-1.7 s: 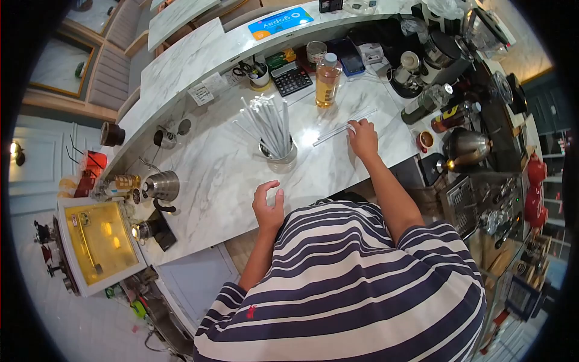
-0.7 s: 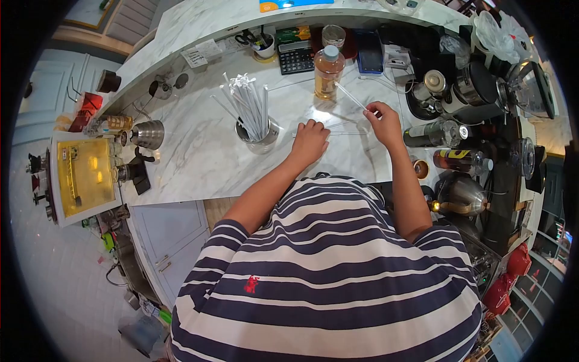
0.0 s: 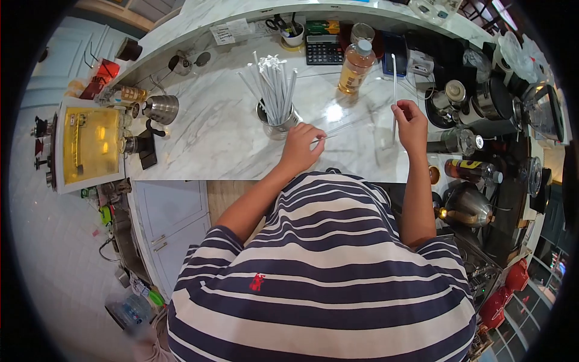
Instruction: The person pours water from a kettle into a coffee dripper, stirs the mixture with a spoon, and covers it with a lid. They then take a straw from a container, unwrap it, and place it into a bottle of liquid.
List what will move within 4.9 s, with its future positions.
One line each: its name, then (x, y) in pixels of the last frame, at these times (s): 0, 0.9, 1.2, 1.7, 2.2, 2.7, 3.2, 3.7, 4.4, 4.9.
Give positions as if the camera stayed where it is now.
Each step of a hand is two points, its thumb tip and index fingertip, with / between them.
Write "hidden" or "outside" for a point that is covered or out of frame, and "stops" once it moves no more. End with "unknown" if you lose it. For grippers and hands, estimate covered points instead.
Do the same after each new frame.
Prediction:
clear bottle of amber syrup: (356, 66) (356, 66) (356, 66) (356, 66) (356, 66) (356, 66) (356, 69) (395, 75) stops
white paper-wrapped straw: hidden hidden hidden hidden (336, 137) (379, 114) (419, 96) (425, 91) (414, 102) (374, 104)
white paper-wrapped straw: (326, 75) (326, 75) (326, 75) (326, 75) (326, 75) (326, 75) (326, 75) (326, 75) (340, 93) (319, 116)
left hand: (322, 142)/(322, 138) (255, 107)/(249, 96) (257, 103)/(250, 89) (266, 98)/(264, 84) (252, 137)/(245, 120) (316, 130)/(312, 113) (354, 92)/(343, 68) (354, 82)/(353, 66) (351, 98)/(350, 95) (313, 129)/(311, 123)
right hand: (393, 106)/(396, 105) (309, 104)/(318, 99) (290, 100)/(305, 87) (280, 91)/(288, 78) (342, 138)/(341, 125) (384, 126)/(387, 122) (417, 105)/(417, 103) (422, 100)/(423, 100) (414, 112)/(414, 111) (377, 121)/(382, 117)

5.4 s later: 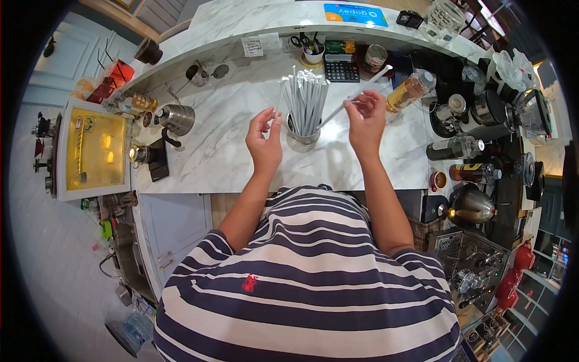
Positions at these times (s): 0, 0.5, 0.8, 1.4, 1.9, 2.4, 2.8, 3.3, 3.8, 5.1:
perforated metal straw holder: (303, 135) (303, 135) (303, 135) (303, 135) (303, 135) (303, 135) (303, 135) (303, 135) (303, 136) (301, 8)
bunch of paper-wrapped straws: (306, 101) (306, 101) (306, 101) (302, 101) (304, 100) (304, 101) (302, 101) (304, 100) (308, 103) outside
white paper-wrapped straw: (278, 106) (262, 88) hidden hidden hidden hidden hidden hidden hidden hidden
left hand: (277, 119)/(270, 109) (268, 98)/(261, 87) (294, 109)/(284, 90) (292, 105)/(289, 92) (297, 95)/(292, 80) (293, 87)/(297, 68) (291, 80)/(293, 69) (299, 86)/(291, 71) (271, 129)/(263, 120) (287, 159)/(279, 145)
right hand: (346, 102)/(363, 91) (327, 125)/(341, 114) (330, 126)/(341, 118) (312, 103)/(319, 87) (311, 93)/(318, 83) (317, 99)/(331, 80) (315, 92)/(319, 74) (317, 89)/(319, 72) (304, 148)/(312, 135) (303, 3)/outside

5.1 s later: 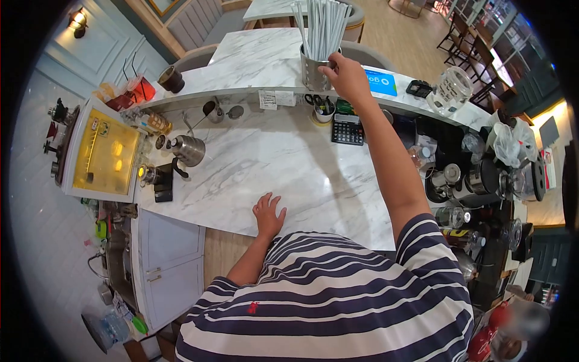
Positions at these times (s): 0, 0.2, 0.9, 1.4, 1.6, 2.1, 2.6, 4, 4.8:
clear bottle of amber syrup: (421, 157) (421, 157) (421, 157) (396, 161) (377, 170) (321, 207) (225, 233) (126, 158) (147, 119)
left hand: (284, 211)/(278, 198) (285, 210)/(279, 197) (289, 205)/(283, 192) (298, 212)/(291, 200) (302, 210)/(295, 200) (299, 209)/(306, 208) (213, 242)/(225, 237) (124, 183)/(128, 171) (134, 169)/(136, 161)
right hand: (320, 69)/(330, 63) (321, 66)/(329, 54) (408, 162)/(433, 154) (392, 162)/(412, 149) (373, 172)/(390, 155) (312, 220)/(332, 182) (204, 260)/(192, 225) (102, 174)/(95, 141) (141, 123)/(140, 101)

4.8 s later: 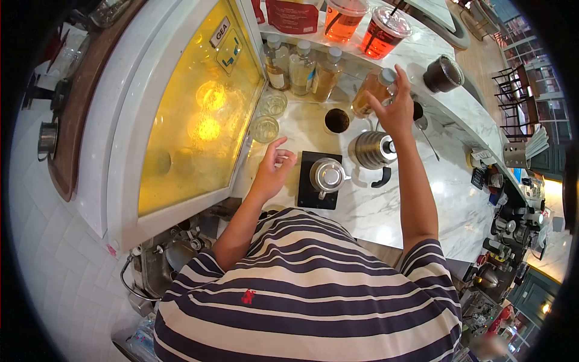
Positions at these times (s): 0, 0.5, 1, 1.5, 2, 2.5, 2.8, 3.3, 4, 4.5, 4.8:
clear bottle of amber syrup: (374, 92) (359, 90) (354, 86) stops
round steel dripper lid: (327, 175) (327, 175) (327, 175) (327, 175) (327, 175) (326, 174) (335, 175) (359, 207) stops
left hand: (294, 159)/(286, 140) (291, 156)/(283, 139) (293, 156)/(288, 141) (286, 162)/(283, 148) (285, 168)/(281, 155) (288, 179)/(283, 168) (281, 185)/(276, 175) (284, 199)/(277, 189) (306, 207)/(298, 195) (318, 201)/(309, 189) (315, 200)/(307, 189)
right hand: (365, 94)/(397, 66) (350, 91)/(378, 72) (350, 89)/(380, 73) (349, 86)/(377, 73) (367, 128)/(382, 116) (321, 189)/(331, 164) (326, 191)/(341, 163) (351, 217)/(360, 201) (352, 220)/(360, 205) (381, 175)/(378, 174) (388, 172)/(383, 183)

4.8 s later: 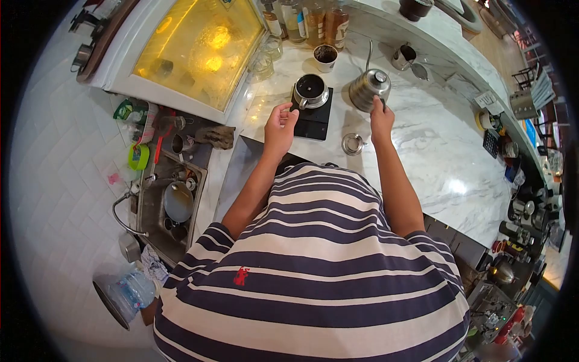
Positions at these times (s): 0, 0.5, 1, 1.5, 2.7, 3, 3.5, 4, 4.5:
steel gooseneck kettle: (369, 90) (385, 120) (381, 126) (374, 119) (374, 119) (373, 119) (379, 109) (369, 104) (367, 103)
right hand: (376, 95)/(373, 109) (407, 130)/(406, 146) (401, 130)/(409, 142) (390, 120)/(402, 132) (400, 123)/(407, 132) (406, 124)/(407, 133) (402, 112)/(401, 122) (388, 105)/(388, 115) (386, 105)/(386, 117)

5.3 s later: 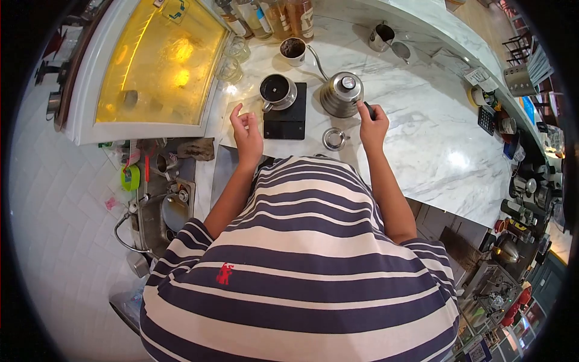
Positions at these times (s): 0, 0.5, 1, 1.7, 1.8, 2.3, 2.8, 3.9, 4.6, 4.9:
long twisted metal bar spoon: (398, 52) (396, 52) (397, 51) (386, 81) (372, 95) (303, 110) (300, 114) (300, 107) (299, 112) (304, 109)
left hand: (252, 114)/(241, 105) (246, 119)/(235, 109) (245, 111)/(237, 101) (259, 117)/(249, 101) (260, 116)/(250, 101) (268, 110)/(267, 106) (270, 107)/(275, 112) (268, 110)/(271, 111) (262, 112)/(264, 104) (267, 109)/(269, 107)
right hand: (358, 102)/(361, 112) (391, 59)/(400, 54) (399, 53)/(399, 48) (422, 103)/(407, 89) (403, 117)/(389, 103) (305, 125)/(302, 121) (297, 124)/(292, 120) (299, 114)/(295, 114) (297, 119)/(291, 118) (304, 117)/(298, 116)

